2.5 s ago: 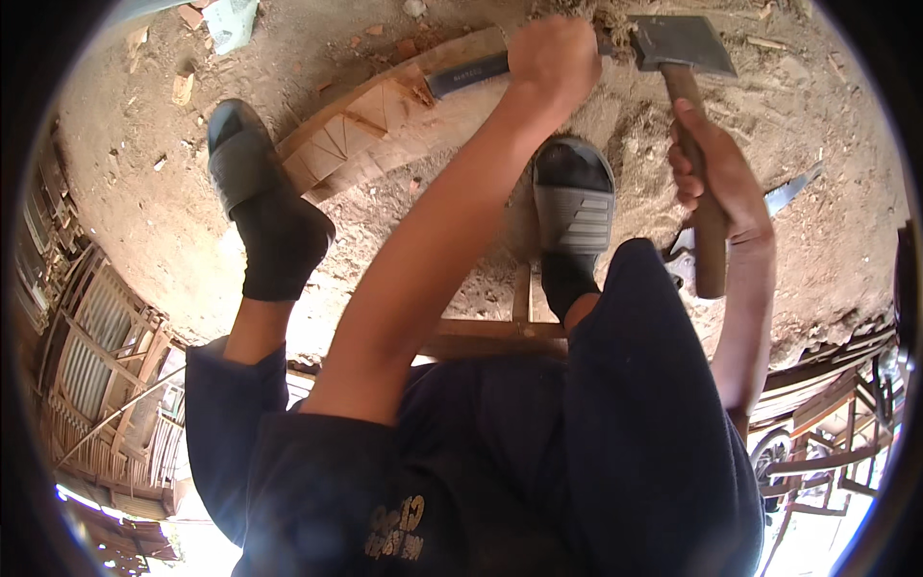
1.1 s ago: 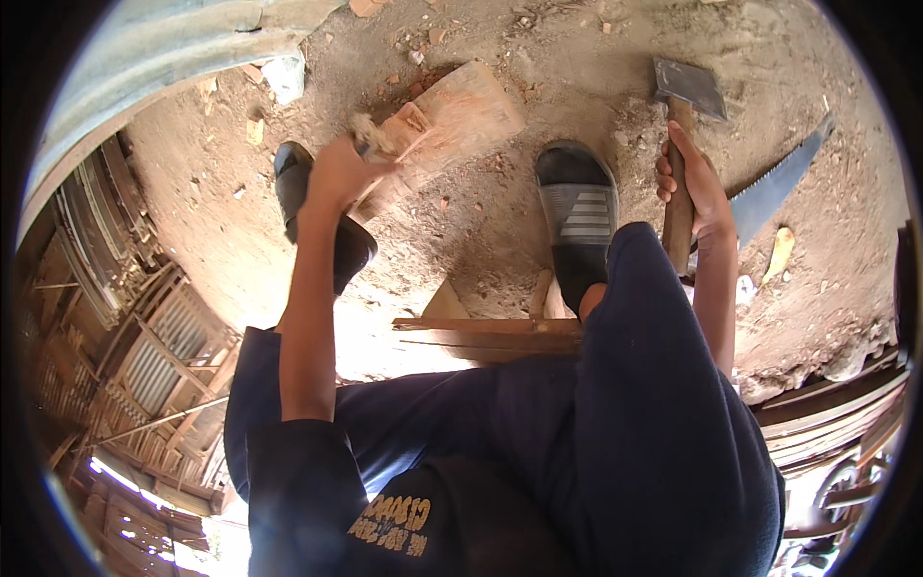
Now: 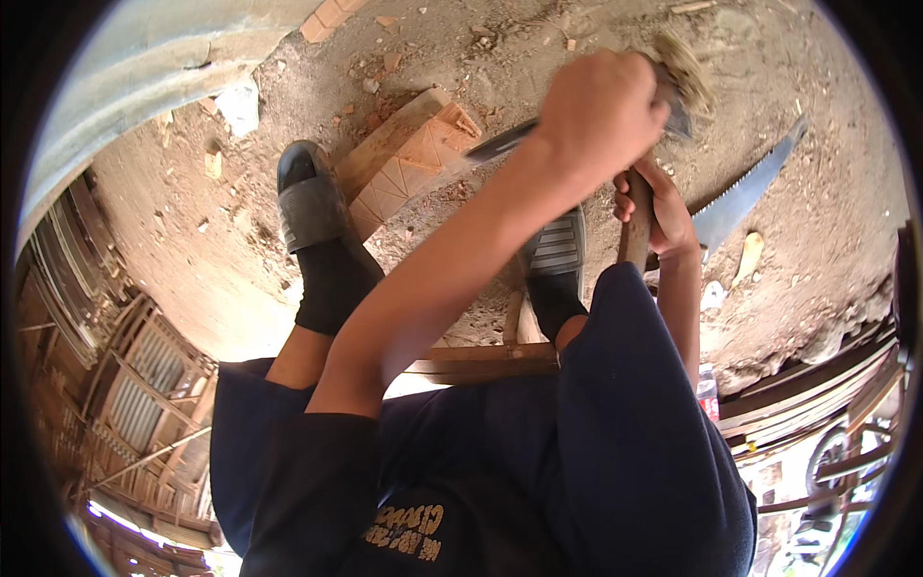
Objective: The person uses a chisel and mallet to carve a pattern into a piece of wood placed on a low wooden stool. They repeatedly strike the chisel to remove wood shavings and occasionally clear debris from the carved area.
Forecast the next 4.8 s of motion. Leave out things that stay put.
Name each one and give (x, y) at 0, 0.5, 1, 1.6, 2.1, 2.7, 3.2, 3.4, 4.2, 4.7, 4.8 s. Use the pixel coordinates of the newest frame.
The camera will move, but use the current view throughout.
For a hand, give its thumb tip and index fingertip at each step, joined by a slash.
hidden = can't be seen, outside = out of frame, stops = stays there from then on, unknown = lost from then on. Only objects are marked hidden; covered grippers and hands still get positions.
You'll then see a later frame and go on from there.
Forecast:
hatchet with wooden handle: (642, 180) (659, 184) (657, 182) (657, 179) (760, 139) (778, 130) (801, 89) (691, 107) (708, 121) (689, 135) (687, 136)
chisel with frayed handle: (591, 113) (588, 108) (583, 110) (577, 102) (579, 93) (574, 80) (564, 84) (546, 94) (544, 96) (529, 95) (533, 91)
left hand: (653, 99)/(619, 94) (652, 110)/(627, 106) (643, 107)/(621, 104) (638, 98)/(616, 98) (635, 93)/(621, 88) (625, 75)/(614, 71) (619, 78)/(607, 72) (606, 84)/(599, 77) (595, 99)/(589, 88) (581, 97)/(573, 91) (583, 96)/(573, 93)
right hand: (636, 153)/(624, 164) (655, 154)/(643, 167) (653, 152)/(641, 167) (653, 152)/(641, 167) (774, 114)/(747, 118) (778, 99)/(764, 109) (796, 51)/(780, 59) (713, 82)/(709, 111) (711, 102)/(704, 137) (684, 117)/(679, 159) (685, 127)/(675, 164)

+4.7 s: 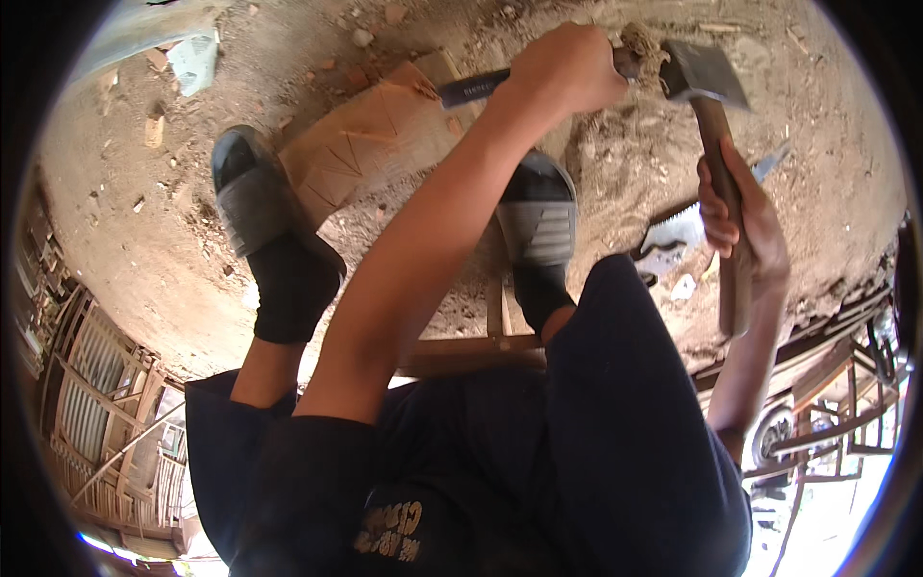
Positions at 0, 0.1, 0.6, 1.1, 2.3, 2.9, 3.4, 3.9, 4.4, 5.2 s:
hatchet with wooden handle: (718, 151) (717, 153) (675, 185) (665, 179) (676, 176) (722, 82) (679, 88) (790, 98) (688, 119) (673, 135)
chisel with frayed handle: (548, 74) (556, 71) (427, 47) (336, 21) (450, 50) (441, 53) (433, 64) (482, 58) (456, 57) (475, 66)
left hand: (606, 87)/(594, 78) (612, 87)/(597, 81) (469, 42)/(457, 70) outside outside outside outside outside/(513, 1) outside outside/(529, 16)
right hand: (717, 134)/(703, 171) (717, 144)/(700, 175) (670, 166)/(654, 190) (666, 167)/(648, 190) (679, 154)/(662, 179) outside/(668, 27) outside/(664, 29) outside/(702, 23) (677, 83)/(669, 114) (671, 101)/(657, 125)

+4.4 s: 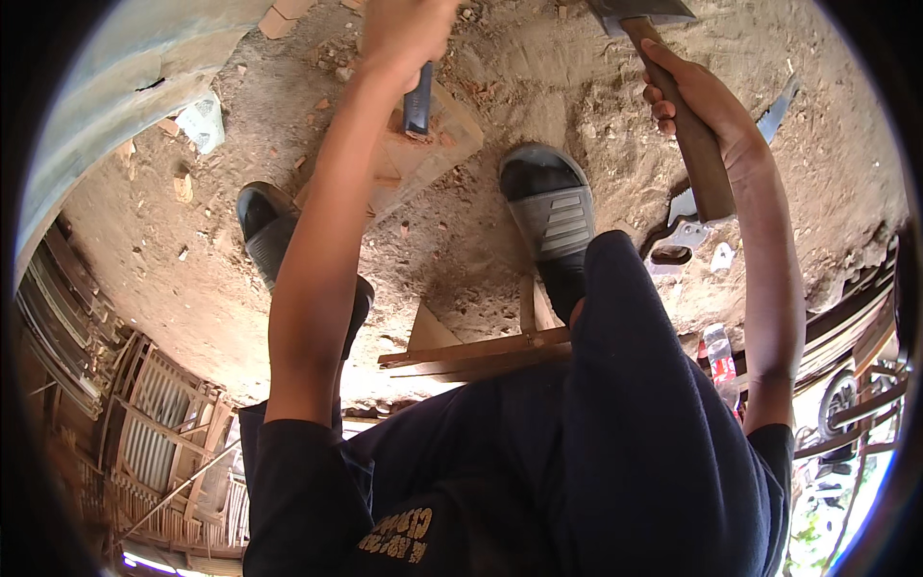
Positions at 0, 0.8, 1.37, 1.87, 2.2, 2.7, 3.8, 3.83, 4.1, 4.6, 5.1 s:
hatchet with wooden handle: (663, 75) (663, 100) (663, 103) (697, 92) (742, 67) (780, 55) (669, 141) (664, 140) (655, 144) stops
chisel with frayed handle: (418, 79) (432, 85) (438, 116) (432, 100) (472, 70) (451, 96) (327, 173) (346, 173) (375, 159) (433, 193) (364, 168)
left hand: outside/(438, 9) outside/(464, 24) (514, 7)/(498, 22) (509, 10)/(496, 27) (510, 16)/(500, 31) (520, 20)/(508, 27) (387, 169)/(349, 160) (410, 170)/(370, 155) (432, 143)/(395, 140) (478, 201)/(447, 181) (414, 165)/(382, 159)
right hand: (640, 41)/(644, 76) (644, 61)/(638, 91) (644, 61)/(639, 91) (676, 31)/(667, 58) outside/(691, 0) unknown

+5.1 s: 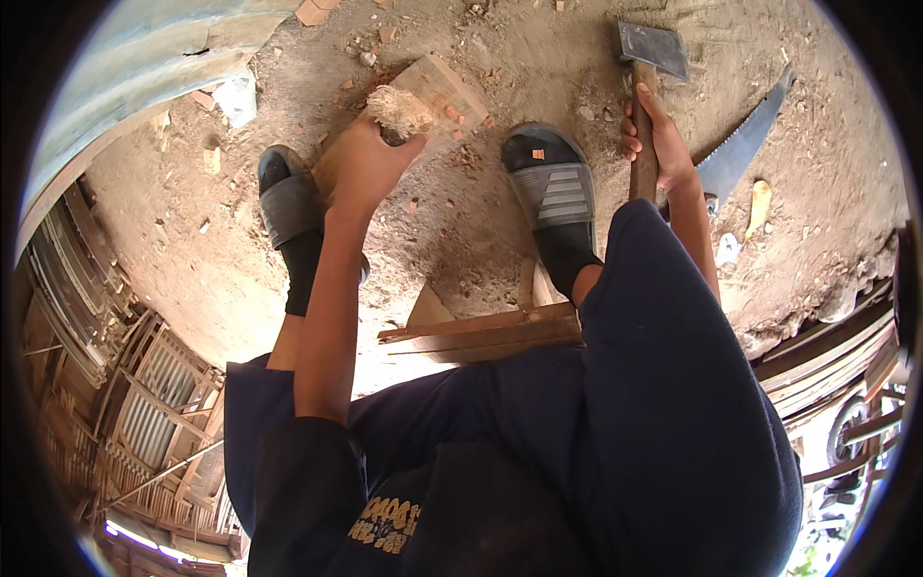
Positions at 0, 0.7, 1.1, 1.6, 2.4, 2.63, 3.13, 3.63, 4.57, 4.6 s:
hatchet with wooden handle: (645, 113) (630, 83) (630, 83) (630, 83) (630, 83) (629, 92) (613, 87) stops
chisel with frayed handle: (379, 137) (383, 92) (363, 102) (357, 103) (375, 111) (370, 105) (385, 137) (398, 152) (374, 150) (376, 151)
left hand: (425, 136)/(397, 131) (421, 102)/(397, 102) (408, 112)/(390, 105) (412, 109)/(387, 100) (431, 126)/(393, 111) (425, 110)/(389, 100) (421, 142)/(417, 127) (426, 150)/(432, 134) (417, 150)/(400, 133) (416, 152)/(401, 131)
right hand: (643, 86)/(629, 111) (523, 154)/(529, 148) (610, 91)/(605, 78) (624, 131)/(633, 121) (645, 110)/(663, 98) (640, 131)/(658, 127) (614, 114)/(617, 116) (614, 118)/(617, 120) stops

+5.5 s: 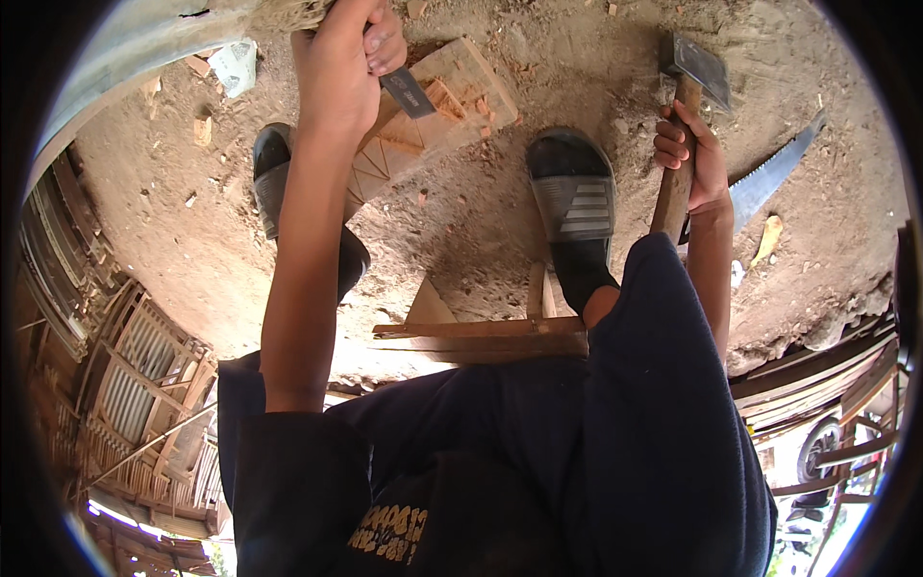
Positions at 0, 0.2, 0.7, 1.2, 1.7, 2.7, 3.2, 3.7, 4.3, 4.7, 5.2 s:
hatchet with wooden handle: (684, 127) (682, 128) (680, 131) (682, 134) (740, 180) (391, 244) (372, 240) (746, 265) (753, 452) (494, 370) (497, 365)
chisel with frayed handle: (368, 50) (372, 57) (405, 50) (353, 80) (382, 95) (365, 104) (349, 115) (347, 77) (394, 79) (399, 94) (392, 95)
left hand: outside/(362, 20) outside/(364, 40) (424, 12)/(427, 23) outside/(349, 26) (392, 36)/(335, 30) (410, 66)/(381, 39) (397, 75)/(364, 46) (376, 44)/(383, 55) (431, 59)/(415, 40) (441, 68)/(425, 48) (442, 60)/(423, 39)
right hand: (680, 106)/(670, 113) (679, 101)/(670, 112) (683, 98)/(663, 104) (683, 95)/(666, 102) (670, 90)/(671, 96) (371, 260)/(453, 172) (337, 274)/(427, 176) (684, 127)/(657, 185) (556, 462)/(619, 228) (433, 354)/(529, 257) (413, 357)/(510, 244)

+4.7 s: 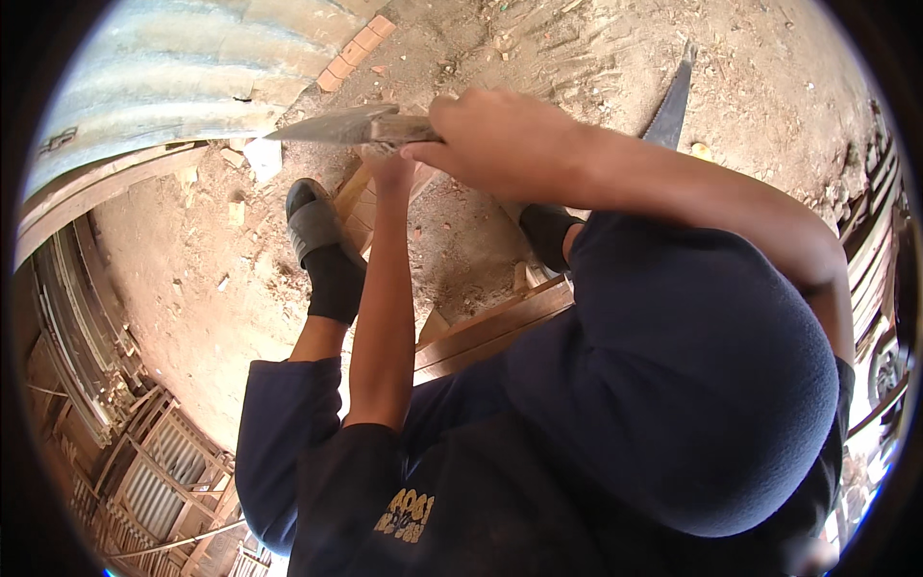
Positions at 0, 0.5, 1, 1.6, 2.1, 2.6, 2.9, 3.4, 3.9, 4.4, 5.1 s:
hatchet with wooden handle: (404, 130) (408, 135) (417, 129) (505, 89) (487, 92) (400, 144) (365, 121) (421, 112) (425, 127) (571, 111) (574, 131)
chisel with frayed handle: (378, 149) (374, 150) (384, 147) (373, 136) (379, 134) (364, 146) (356, 153) (372, 141) (392, 150) (361, 133) (384, 177)
left hand: (400, 127)/(388, 117) (399, 122)/(386, 111) (396, 124)/(382, 112) (389, 120)/(381, 112) (385, 113)/(384, 110) (401, 120)/(366, 107) (399, 125)/(367, 111) (401, 121)/(376, 106) (413, 122)/(416, 121) (383, 129)/(360, 120) (410, 168)/(391, 148)
right hand: (387, 157)/(438, 146) (377, 154)/(428, 144) (384, 149)/(442, 138) (460, 74)/(516, 120) (438, 84)/(493, 122) (370, 165)/(429, 153) (336, 160)/(417, 150) (388, 118)/(447, 136) (410, 139)/(468, 150) (555, 93)/(558, 127) (566, 113)/(563, 142)

